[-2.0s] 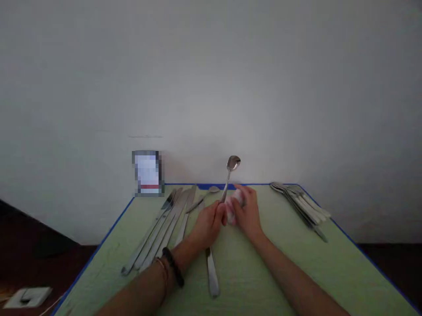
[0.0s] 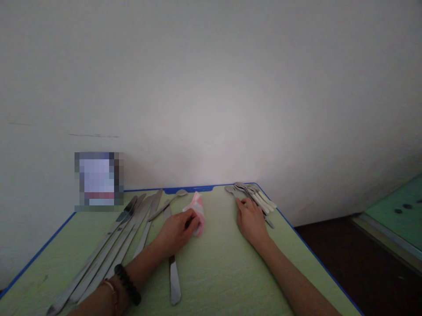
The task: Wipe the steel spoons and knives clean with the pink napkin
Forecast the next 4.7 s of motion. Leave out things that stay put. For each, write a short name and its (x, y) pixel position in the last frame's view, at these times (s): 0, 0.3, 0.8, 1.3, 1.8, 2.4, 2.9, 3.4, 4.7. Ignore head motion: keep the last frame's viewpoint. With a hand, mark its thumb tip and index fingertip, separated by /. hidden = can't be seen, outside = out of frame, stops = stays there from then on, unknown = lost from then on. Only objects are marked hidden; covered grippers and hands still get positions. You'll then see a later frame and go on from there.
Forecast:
pink and white napkin: (196, 212) (197, 213) (196, 213) (185, 214) (187, 213) (192, 212) (193, 212) (201, 195) (203, 204)
steel spoon: (167, 203) (167, 203) (167, 203) (167, 203) (167, 203) (167, 203) (164, 208) (190, 214) (189, 216)
steel table knife: (171, 255) (171, 255) (171, 255) (171, 255) (145, 251) (146, 246) (143, 249) (160, 228) (160, 228)
left hand: (198, 217)/(196, 227) (198, 218)/(196, 227) (198, 216)/(197, 224) (177, 225)/(173, 201) (166, 233)/(173, 206) (165, 205)/(172, 204) (164, 204)/(169, 202) (190, 215)/(191, 222) (192, 215)/(195, 224)
right hand: (241, 209)/(235, 199) (239, 208)/(237, 199) (222, 217)/(216, 201) (189, 213)/(191, 206) (193, 211)/(192, 205) (199, 208)/(193, 197) (198, 205)/(200, 197) (208, 192)/(207, 196) (207, 198)/(205, 197)

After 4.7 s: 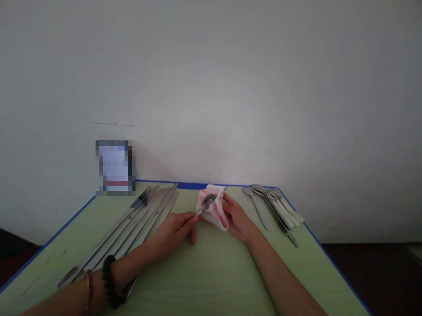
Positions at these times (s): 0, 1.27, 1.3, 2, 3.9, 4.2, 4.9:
pink and white napkin: (214, 205) (216, 196) (216, 196) (217, 199) (219, 201) (214, 200) (209, 204)
steel spoon: (196, 217) (199, 216) (199, 216) (199, 217) (201, 217) (199, 210) (190, 203)
left hand: (200, 216)/(203, 226) (198, 224)/(202, 227) (198, 224)/(202, 227) (199, 227)/(201, 229) (199, 224)/(193, 237) (197, 219)/(192, 231) (193, 207)/(191, 222)
right hand: (218, 200)/(216, 198) (218, 191)/(217, 187) (217, 192)/(216, 187) (217, 190)/(212, 194) (233, 184)/(216, 192) (210, 205)/(218, 204) (214, 196)/(212, 191)

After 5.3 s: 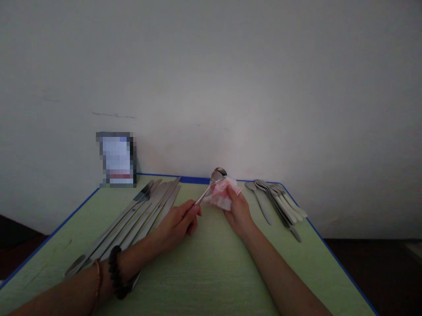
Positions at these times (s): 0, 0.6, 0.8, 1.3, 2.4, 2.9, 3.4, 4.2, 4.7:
pink and white napkin: (223, 193) (223, 191) (222, 191) (219, 192) (221, 190) (222, 190) (220, 191) (215, 193) (214, 194)
steel spoon: (201, 198) (205, 206) (205, 205) (205, 209) (206, 210) (206, 211) (205, 214) (203, 223) (202, 225)
left hand: (199, 206)/(200, 217) (201, 211)/(203, 221) (201, 210)/(204, 220) (204, 215)/(204, 226) (204, 218)/(193, 236) (204, 219)/(192, 238) (206, 222)/(197, 235) (204, 224)/(195, 236) (204, 225)/(195, 237)
right hand: (226, 184)/(223, 183) (234, 180)/(229, 180) (225, 185)/(224, 183) (217, 192)/(217, 187) (215, 192)/(217, 184) (216, 192)/(217, 184) (214, 194)/(214, 186) (212, 194)/(209, 191) (214, 191)/(208, 190)

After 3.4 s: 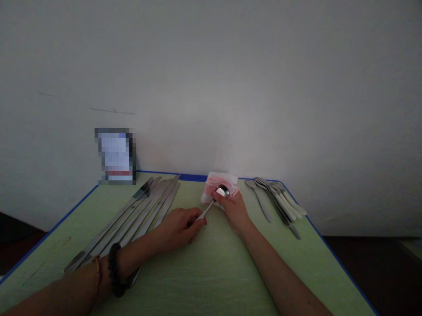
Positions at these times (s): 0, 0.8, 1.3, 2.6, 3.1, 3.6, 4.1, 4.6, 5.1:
pink and white napkin: (220, 189) (215, 191) (214, 191) (216, 191) (214, 192) (215, 191) (217, 190) (213, 192) (210, 193)
steel spoon: (205, 212) (203, 220) (202, 223) (200, 219) (200, 218) (202, 217) (204, 214) (205, 223) (202, 227)
left hand: (206, 219)/(197, 232) (204, 222)/(195, 233) (204, 223)/(195, 234) (204, 219)/(191, 230) (204, 219)/(198, 227) (204, 216)/(206, 215) (203, 214)/(210, 207) (204, 227)/(211, 204) (204, 227)/(213, 209)
right hand: (214, 191)/(215, 183) (212, 192)/(209, 189) (214, 188)/(208, 188) (219, 192)/(216, 186) (212, 194)/(208, 186) (214, 192)/(210, 185) (217, 189)/(214, 183) (212, 192)/(207, 184) (211, 194)/(206, 187)

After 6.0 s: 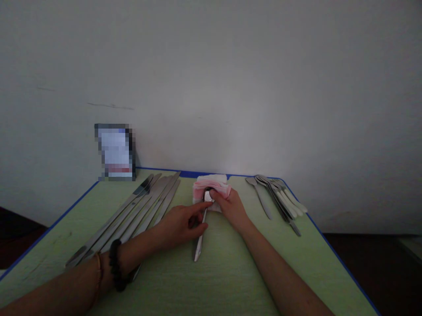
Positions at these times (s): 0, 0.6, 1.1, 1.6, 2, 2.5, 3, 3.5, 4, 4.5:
pink and white napkin: (210, 190) (213, 190) (213, 190) (215, 188) (218, 189) (218, 188) (218, 187) (218, 188) (213, 190) (213, 190)
steel spoon: (202, 223) (199, 219) (195, 217) (196, 214) (197, 215) (196, 215) (194, 213) (194, 213) (196, 214) (199, 215)
left hand: (204, 224)/(212, 207) (201, 221)/(211, 202) (200, 215)/(204, 221) (202, 212)/(205, 215) (203, 210)/(207, 214) (203, 210)/(207, 209) (202, 207)/(204, 190) (200, 207)/(199, 185) (202, 208)/(202, 187) (204, 210)/(209, 192)
right hand: (211, 190)/(205, 184) (212, 190)/(207, 183) (213, 191)/(207, 183) (213, 194)/(205, 181) (217, 190)/(209, 178) (223, 184)/(212, 177) (238, 174)/(214, 176) (238, 174)/(215, 174) (213, 194)/(207, 181) (212, 191)/(207, 181)

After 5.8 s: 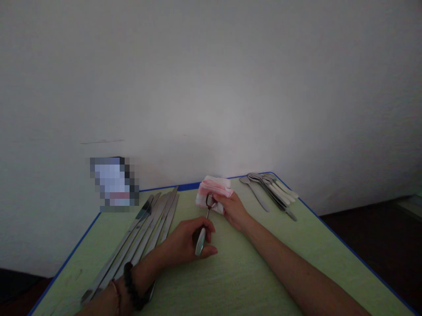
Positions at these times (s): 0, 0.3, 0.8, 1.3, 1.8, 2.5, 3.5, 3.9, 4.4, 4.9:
left hand: (216, 251)/(213, 236) (218, 256)/(211, 245) (219, 266)/(224, 227) (220, 269)/(223, 239) (221, 266)/(223, 235) (220, 258)/(222, 238) (216, 245)/(211, 244) (216, 246)/(210, 246) stops
right hand: (213, 195)/(210, 187) (214, 193)/(212, 186) (212, 195)/(207, 187) (212, 191)/(206, 189) (210, 193)/(206, 192) (223, 180)/(212, 181) (223, 181)/(217, 182) (221, 181)/(213, 182) (214, 187)/(211, 188) (214, 186)/(211, 189)

